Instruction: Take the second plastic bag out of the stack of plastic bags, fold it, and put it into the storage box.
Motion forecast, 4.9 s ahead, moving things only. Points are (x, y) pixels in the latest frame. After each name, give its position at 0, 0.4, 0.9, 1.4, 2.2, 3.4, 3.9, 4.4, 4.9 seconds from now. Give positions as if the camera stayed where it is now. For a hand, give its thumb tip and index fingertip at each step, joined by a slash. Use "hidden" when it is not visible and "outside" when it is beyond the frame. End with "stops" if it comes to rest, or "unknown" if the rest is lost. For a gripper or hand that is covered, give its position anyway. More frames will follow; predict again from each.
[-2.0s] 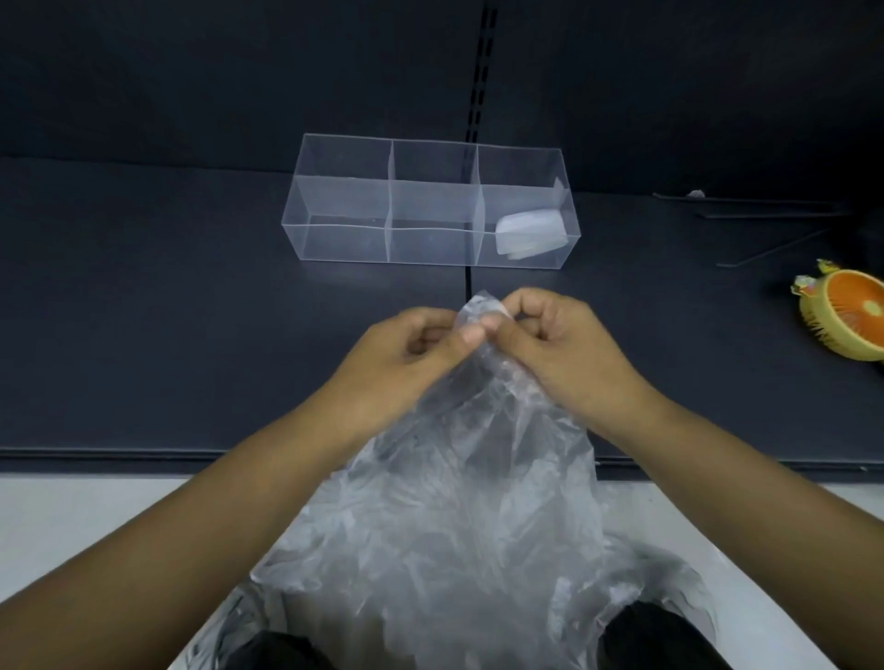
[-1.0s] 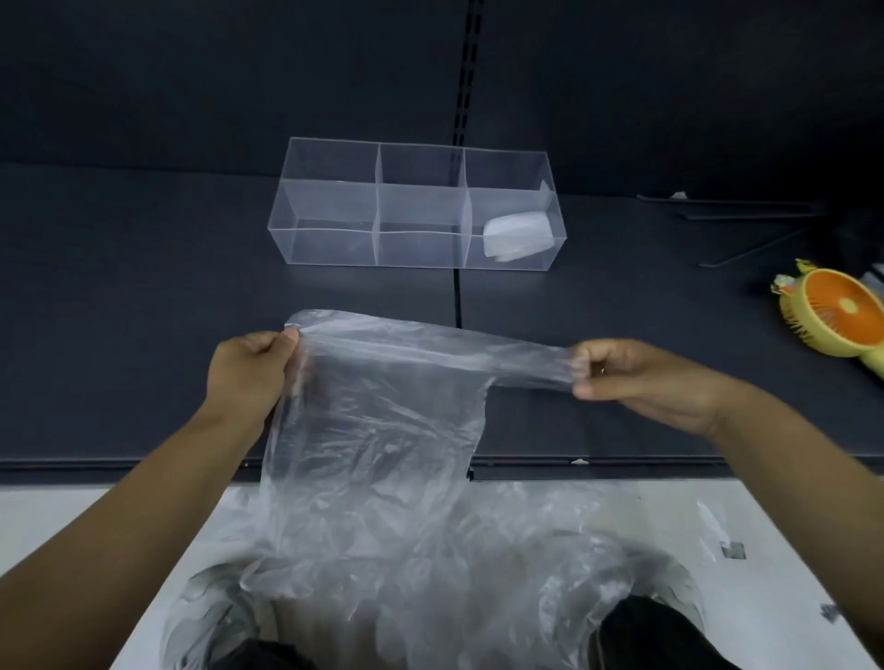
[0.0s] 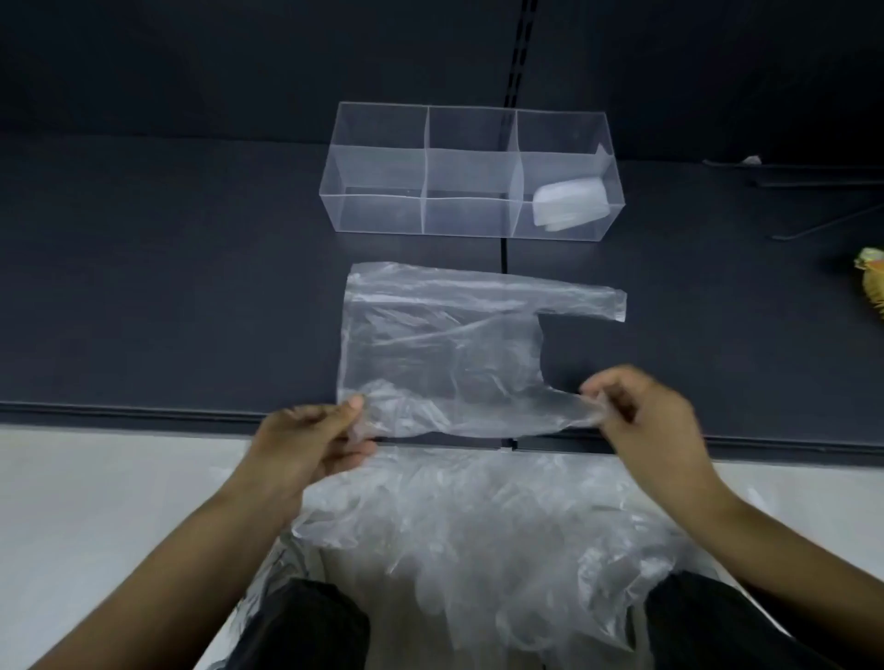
translucent plastic bag: (445, 352) (470, 352) (477, 360) (482, 368) (498, 374) (480, 372) (496, 365) (467, 346) (475, 349)
left hand: (362, 395)/(365, 417) (370, 413)/(372, 416) (358, 407)/(361, 409) (398, 441)/(398, 432) (418, 424)/(418, 445) (341, 436)/(356, 470) (448, 345)/(426, 287) (443, 360)/(421, 318) (457, 425)/(430, 356)
right hand: (591, 403)/(583, 398) (658, 388)/(658, 383) (692, 392)/(661, 426) (688, 403)/(675, 396) (707, 426)/(708, 457) (499, 352)/(510, 293) (547, 312)/(564, 268) (479, 367)/(482, 316) (665, 364)/(690, 328)

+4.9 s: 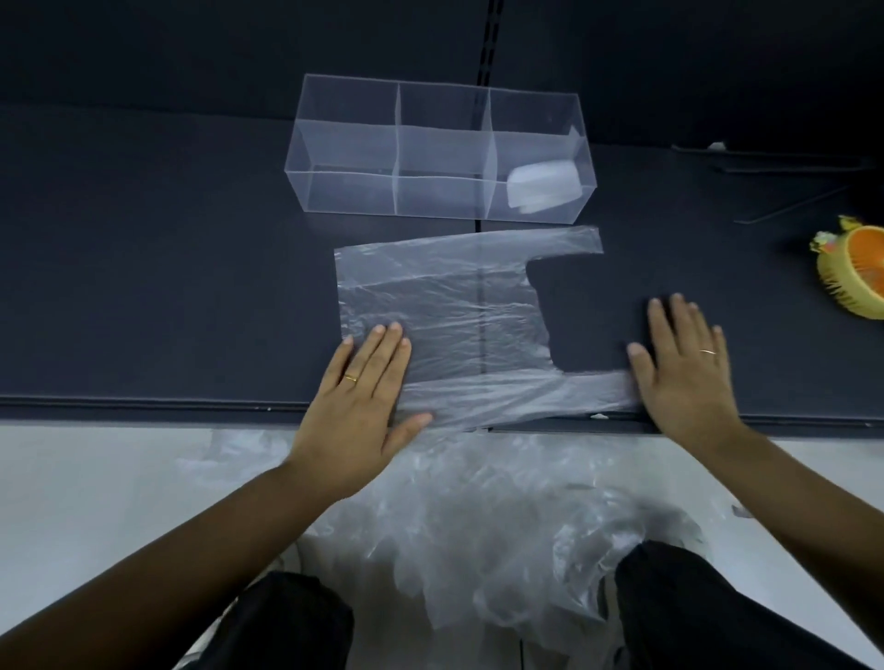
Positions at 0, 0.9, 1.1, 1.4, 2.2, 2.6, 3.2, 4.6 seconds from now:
translucent plastic bag: (449, 332) (419, 336) (423, 332) (420, 308) (415, 303) (424, 306) (434, 306) (448, 320)
left hand: (431, 408)/(404, 339) (329, 415)/(339, 410) (311, 338)/(324, 336) (329, 268)/(323, 279) (419, 344)/(400, 280) (397, 357)/(374, 282) (419, 361)/(417, 328) (448, 399)/(420, 330)
right hand: (635, 344)/(658, 309) (582, 400)/(584, 404) (609, 332)/(611, 339) (577, 263)/(578, 274) (420, 308)/(416, 261) (527, 303)/(534, 257) (524, 330)/(527, 341) (500, 297)/(496, 266)

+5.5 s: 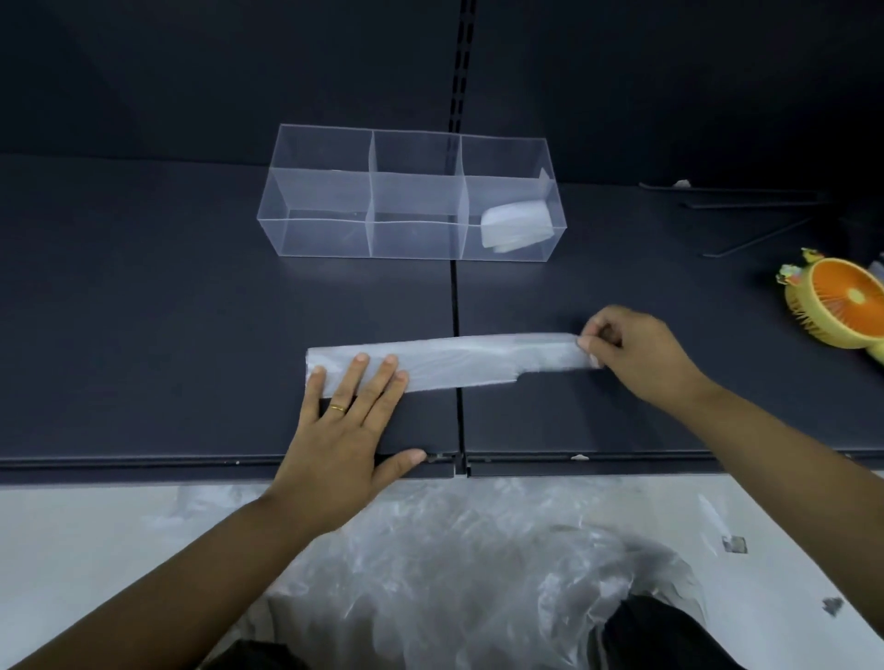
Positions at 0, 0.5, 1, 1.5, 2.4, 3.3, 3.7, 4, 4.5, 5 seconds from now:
translucent plastic bag: (435, 363) (442, 398) (421, 368) (415, 382) (412, 377) (409, 379) (406, 374) (413, 372) (417, 371) (426, 380)
left hand: (420, 445)/(396, 384) (565, 489)/(557, 396) (438, 355)/(463, 352) (370, 334)/(376, 307) (387, 351)/(409, 353) (403, 355)/(397, 329) (373, 339)/(373, 312) (417, 397)/(401, 339) (419, 395)/(393, 335) (445, 392)/(376, 316)
right hand: (584, 343)/(587, 347) (594, 459)/(577, 441) (477, 351)/(467, 395) (470, 397)/(474, 389) (439, 376)/(439, 376) (421, 391)/(443, 401) (432, 370)/(451, 391) (429, 373)/(439, 384) (455, 359)/(452, 361) (440, 377)/(444, 354)

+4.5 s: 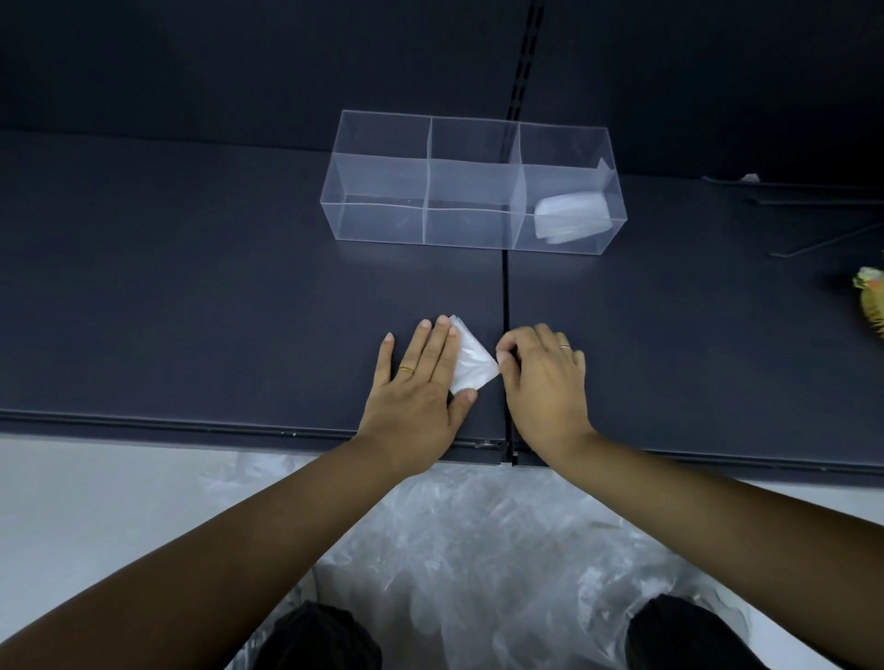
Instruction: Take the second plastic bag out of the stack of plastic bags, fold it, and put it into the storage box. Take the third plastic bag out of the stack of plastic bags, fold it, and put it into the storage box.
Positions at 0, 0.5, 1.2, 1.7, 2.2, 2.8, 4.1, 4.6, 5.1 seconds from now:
translucent plastic bag: (467, 358) (478, 366) (575, 207) (561, 212) stops
translucent plastic bag: hidden hidden hidden hidden hidden (568, 450) (509, 330) (527, 364) (524, 363)
left hand: (469, 381)/(446, 321) (498, 379)/(429, 301) (484, 376)/(477, 327) (481, 388)/(477, 326) (457, 434)/(444, 376) (455, 366)/(506, 375) (447, 395)/(468, 368) (520, 436)/(480, 344) (409, 339)/(416, 347)
right hand: (505, 349)/(501, 351) (492, 365)/(498, 342) (593, 192)/(598, 188) (579, 212)/(585, 208) (523, 448)/(522, 448) (554, 359)/(586, 418) (684, 295)/(661, 239) (515, 412)/(506, 312) (618, 289)/(621, 304)

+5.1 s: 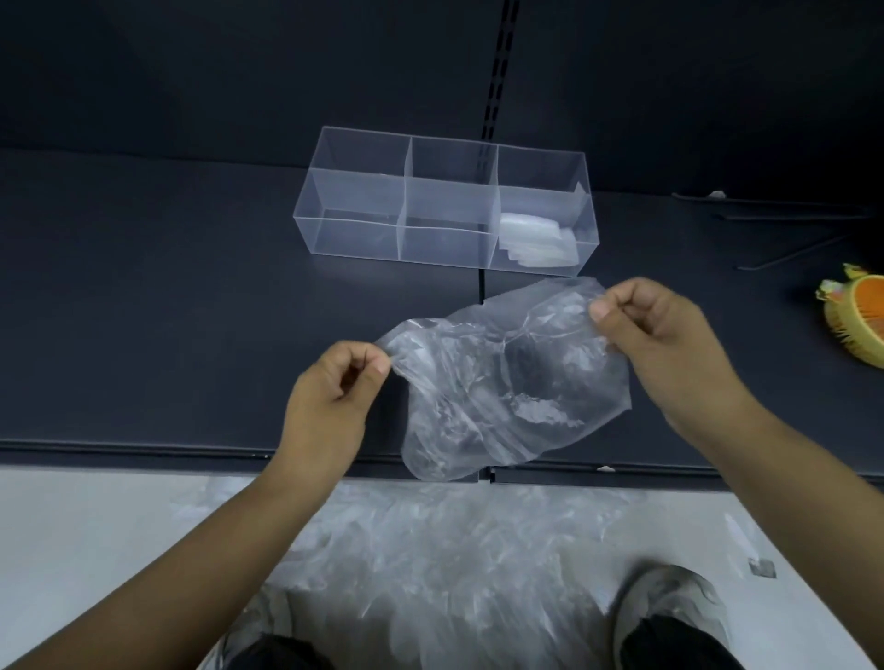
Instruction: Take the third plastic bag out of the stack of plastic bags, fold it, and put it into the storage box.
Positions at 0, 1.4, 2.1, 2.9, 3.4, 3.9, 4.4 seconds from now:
translucent plastic bag: (497, 380) (384, 375) (353, 380) (400, 365) (393, 361) (433, 389) (429, 391)
left hand: (382, 357)/(389, 365) (292, 300)/(313, 309) (256, 314)/(271, 330) (302, 389)/(344, 405) (283, 403)/(285, 424) (350, 462)/(326, 453) (399, 368)/(376, 309)
right hand: (588, 305)/(591, 321) (471, 430)/(501, 326) (527, 324)/(509, 363) (495, 472)/(480, 452) (582, 422)/(603, 456) (639, 446)/(645, 433) (408, 367)/(404, 313)

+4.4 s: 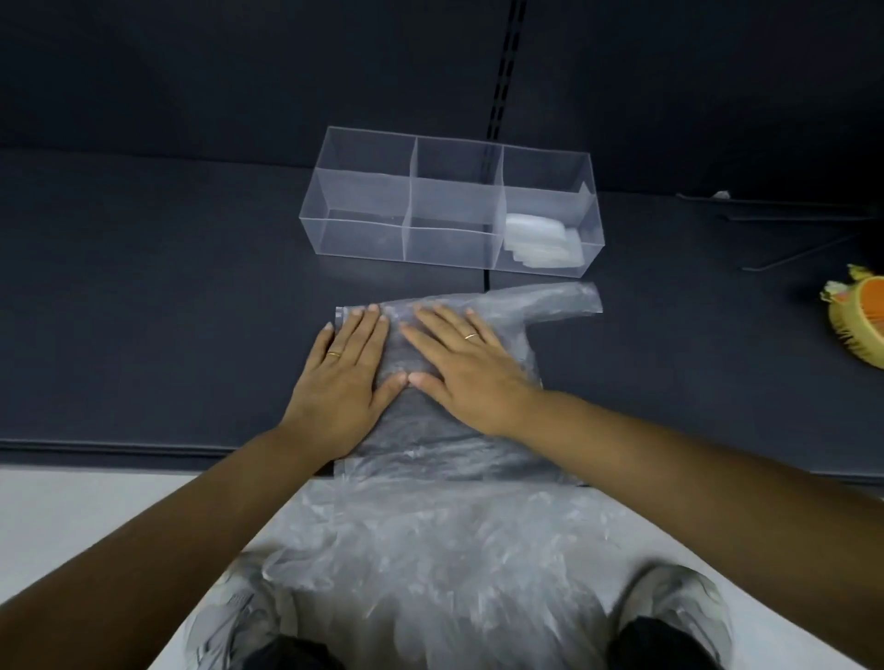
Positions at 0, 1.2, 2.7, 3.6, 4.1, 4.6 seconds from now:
translucent plastic bag: (435, 391) (451, 378) (412, 370) (417, 379) (408, 380) (407, 380)
left hand: (406, 369)/(382, 309) (403, 490)/(383, 398) (315, 328)/(304, 364) (364, 387)/(357, 341) (379, 410)/(341, 343) (434, 459)/(419, 377)
right hand: (414, 367)/(410, 314) (618, 399)/(637, 358) (570, 326)/(581, 350) (552, 313)/(565, 303) (446, 365)/(448, 313) (505, 425)/(505, 414)

